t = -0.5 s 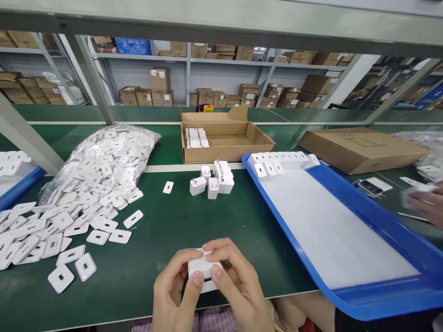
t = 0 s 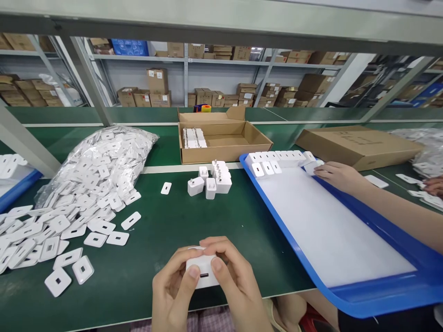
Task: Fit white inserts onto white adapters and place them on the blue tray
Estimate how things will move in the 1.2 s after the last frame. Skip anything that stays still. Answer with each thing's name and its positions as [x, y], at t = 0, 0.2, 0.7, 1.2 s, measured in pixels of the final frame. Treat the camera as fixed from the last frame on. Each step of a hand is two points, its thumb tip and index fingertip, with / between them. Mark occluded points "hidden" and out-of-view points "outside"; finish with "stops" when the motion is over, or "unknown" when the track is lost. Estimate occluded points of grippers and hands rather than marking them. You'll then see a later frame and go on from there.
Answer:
white USB adapter: [203, 271] [210, 263] [214, 267] [201, 255]
flat white insert: [197, 248] [200, 242] [203, 246] [199, 237]
left hand: [199, 260]/[204, 256] [206, 259]/[205, 251] [213, 267]/[212, 255] [198, 247]/[198, 244]
right hand: [213, 254]/[202, 260] [211, 262]/[207, 250] [213, 268]/[211, 262] [214, 264]/[207, 256]

